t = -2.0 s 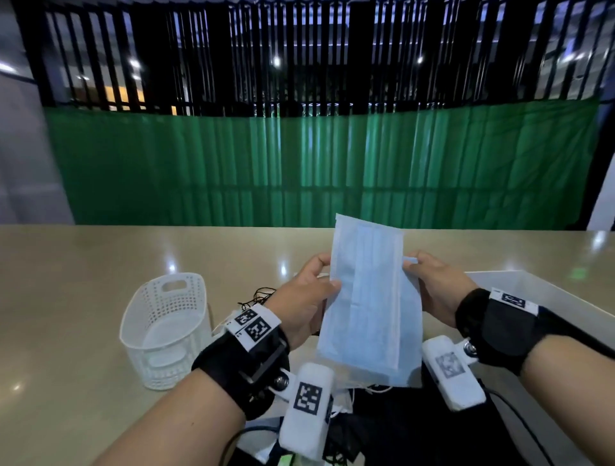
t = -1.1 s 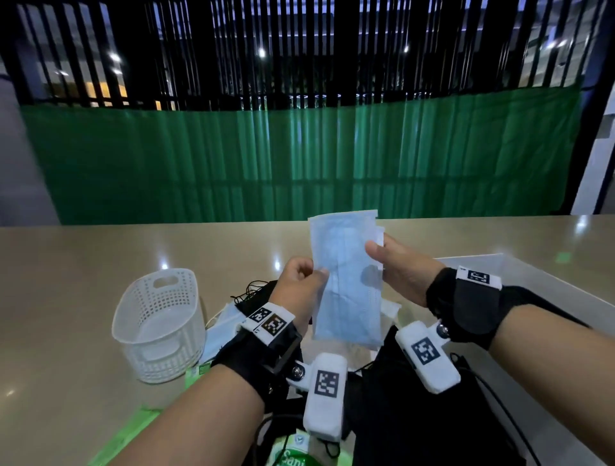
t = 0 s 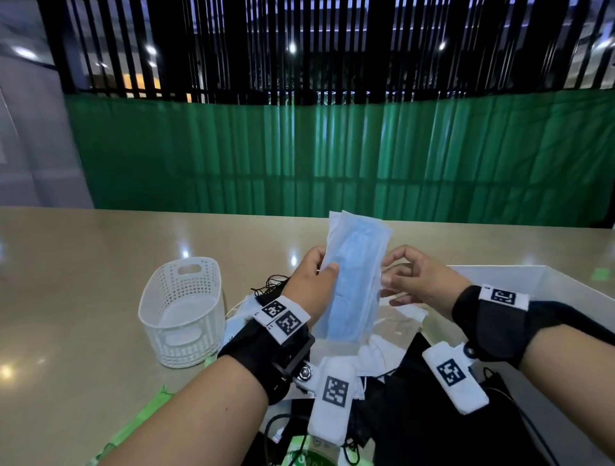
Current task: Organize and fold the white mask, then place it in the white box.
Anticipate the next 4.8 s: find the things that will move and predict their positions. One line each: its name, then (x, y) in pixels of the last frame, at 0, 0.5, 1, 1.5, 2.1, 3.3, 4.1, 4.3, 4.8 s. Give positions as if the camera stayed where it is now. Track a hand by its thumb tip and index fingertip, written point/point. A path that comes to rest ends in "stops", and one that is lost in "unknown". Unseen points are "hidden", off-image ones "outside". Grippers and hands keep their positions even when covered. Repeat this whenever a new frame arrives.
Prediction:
stack of light blue masks: (353, 277) (356, 304) (396, 249) (388, 271) (374, 273) (363, 361) (372, 350) (372, 353) (371, 382)
light blue pleated mask: (378, 354) (378, 354) (378, 354) (331, 352) (275, 260) (362, 359) hidden hidden hidden
light blue pleated mask: hidden hidden hidden (313, 372) (313, 372) (313, 372) (288, 380) (252, 324) (357, 367)
left hand: (335, 260)/(346, 256) (338, 283)/(349, 281) (341, 312)/(339, 303) (304, 349)/(314, 349) (256, 260)/(261, 241) (337, 352)/(337, 321) (277, 332)/(281, 345) (244, 294)/(253, 298) (340, 332)/(348, 329)
right hand: (379, 278)/(383, 268) (382, 277)/(389, 277) (407, 251)/(398, 242) (396, 261)/(388, 256) (388, 266)/(374, 254) (367, 354)/(357, 343) (385, 338)/(373, 336) (385, 338)/(374, 336) (409, 325)/(368, 340)

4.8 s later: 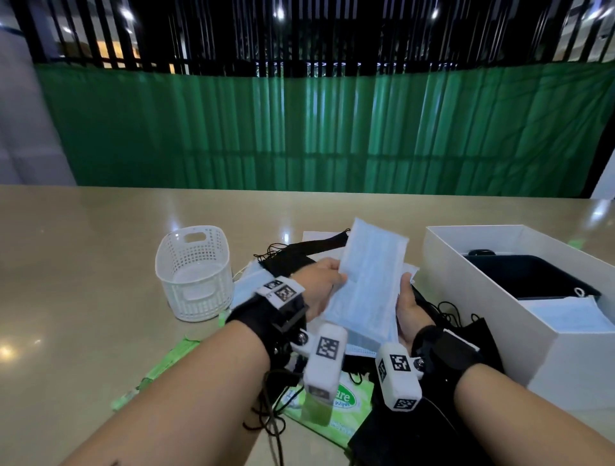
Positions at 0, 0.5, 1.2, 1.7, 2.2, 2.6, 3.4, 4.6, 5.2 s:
stack of light blue masks: (370, 322) (368, 304) (364, 304) (363, 306) (364, 306) (363, 306) (364, 305) (363, 307) (361, 311)
light blue pleated mask: (368, 279) (370, 298) hidden hidden hidden hidden hidden hidden hidden
white-backed light blue mask: hidden hidden (298, 335) (298, 341) (294, 344) (294, 350) (282, 290) (288, 327) (282, 304)
light blue pleated mask: (290, 295) (290, 295) (290, 295) (290, 295) (290, 295) (287, 302) (287, 250) (260, 303) (268, 311)
left hand: (343, 281)/(350, 277) (339, 296)/(338, 276) (283, 312)/(277, 309) (286, 328)/(277, 322) (274, 331)/(264, 324) (268, 347)/(249, 343) (255, 267)/(243, 264) (277, 334)/(257, 319) (278, 283)/(268, 286)
right hand: (403, 273)/(366, 288) (374, 293)/(368, 284) stops

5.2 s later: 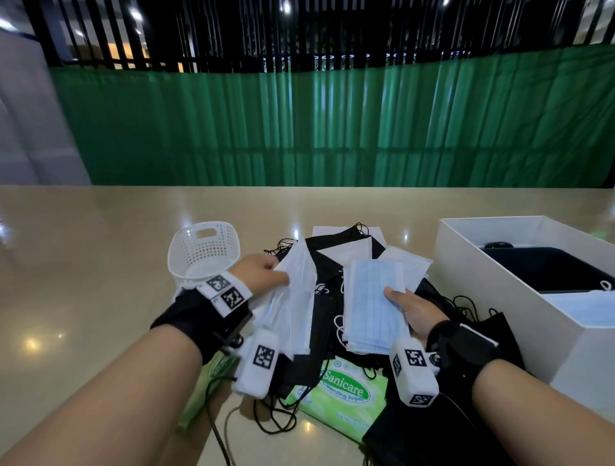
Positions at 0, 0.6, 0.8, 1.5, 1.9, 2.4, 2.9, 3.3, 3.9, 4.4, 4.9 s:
stack of light blue masks: (374, 306) (384, 307) (379, 309) (349, 284) (351, 282) (251, 301) (252, 315) (253, 318) (294, 330) (298, 337) (301, 337)
white-backed light blue mask: (293, 298) (380, 293) (374, 301) hidden hidden hidden hidden hidden hidden hidden hidden
light blue pleated mask: (269, 312) (269, 312) (269, 312) (269, 312) (269, 312) (269, 312) (269, 312) (263, 314) (304, 254) (275, 330) hidden
white-backed light blue mask: (409, 267) (409, 267) (409, 267) (409, 267) (409, 267) (409, 267) (409, 267) (409, 267) (409, 267) (409, 267) (393, 279)
left hand: (289, 278)/(279, 280) (387, 301)/(386, 298) (386, 294)/(381, 295) (360, 284)/(341, 251) (352, 278)/(330, 248) (246, 285)/(240, 264) (243, 298)/(236, 279) (243, 300)/(237, 283) (278, 305)/(275, 302) (287, 312)/(282, 302) (280, 318)/(281, 305)
right hand: (384, 288)/(374, 288) (396, 274)/(373, 289) (387, 281)/(371, 287) (357, 255)/(354, 251) (360, 246)/(349, 254) (347, 295)/(350, 301) (307, 312)/(314, 321) (298, 318)/(308, 322) (349, 238)/(352, 233) (310, 322)/(323, 317) (380, 327)/(376, 278)

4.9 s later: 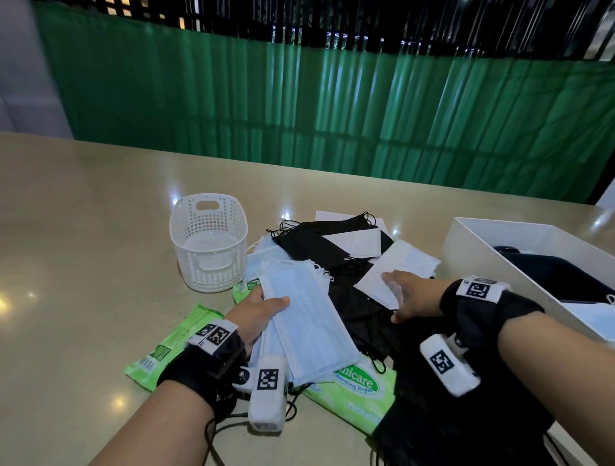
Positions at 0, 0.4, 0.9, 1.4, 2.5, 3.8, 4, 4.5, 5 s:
stack of light blue masks: (306, 322) (305, 322) (304, 321) (307, 321) (304, 326) (312, 330) (313, 330) (312, 332) (314, 351)
white-backed light blue mask: (398, 272) (396, 268) (400, 265) (392, 262) (327, 326) hidden hidden hidden hidden
white-backed light blue mask: (356, 243) (356, 243) (356, 243) (356, 243) (356, 243) (365, 225) (386, 198) (317, 289) (322, 315)
left hand: (287, 302)/(287, 289) (287, 302)/(288, 287) (287, 301)/(285, 288) (288, 302)/(284, 287) (288, 275)/(287, 281) (296, 306)/(294, 284) (296, 304)/(291, 286) (265, 275)/(281, 293) (293, 290)/(285, 286)
right hand: (387, 319)/(384, 270) (380, 303)/(387, 290) (369, 306)/(382, 295) (400, 263)/(393, 272) (324, 277)/(313, 267) (394, 216)/(395, 215) (414, 185)/(418, 182) (343, 303)/(349, 301) (342, 336)/(347, 328)

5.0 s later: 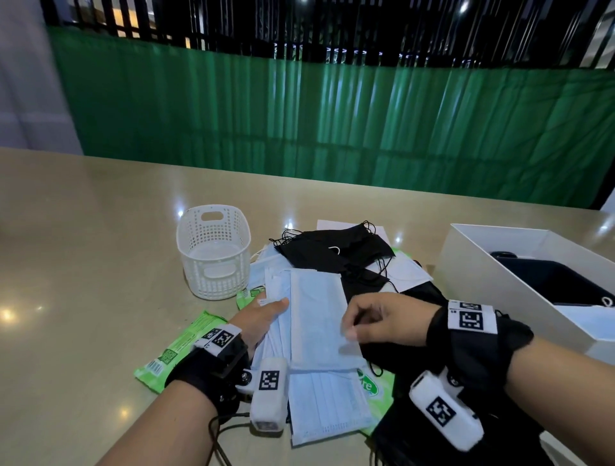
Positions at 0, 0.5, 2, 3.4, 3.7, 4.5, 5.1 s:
stack of light blue masks: (315, 356) (317, 351) (321, 304) (396, 289) (401, 292) (362, 286) (361, 293)
left hand: (295, 296)/(287, 293) (296, 326)/(303, 294) (314, 288)/(308, 250) (427, 285)/(387, 245) (427, 287)/(398, 246) (364, 302)/(365, 280) (369, 317)/(362, 273)
right hand: (341, 339)/(347, 332) (342, 298)/(358, 300) (325, 308)/(332, 282) (430, 217)/(394, 241) (449, 219)/(399, 239) (392, 309)/(404, 308) (375, 323)/(379, 293)

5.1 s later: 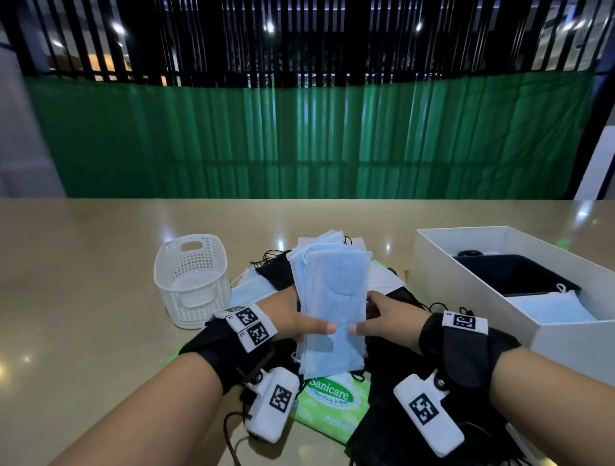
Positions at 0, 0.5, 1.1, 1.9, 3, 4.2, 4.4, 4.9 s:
stack of light blue masks: (332, 306) (327, 308) (324, 315) (331, 317) (333, 303) (344, 218) (396, 199) (504, 227)
left hand: (338, 328)/(331, 286) (328, 338)/(331, 298) (327, 329)/(336, 290) (336, 318)/(342, 284) (353, 310)/(344, 281) (328, 219)/(333, 216) (352, 225)/(349, 215) (456, 242)/(449, 239)
right hand: (346, 332)/(350, 303) (332, 338)/(319, 296) (341, 332)/(327, 283) (353, 313)/(335, 261) (352, 337)/(330, 307) (376, 252)/(369, 243) (445, 212)/(439, 211) (564, 220)/(546, 223)

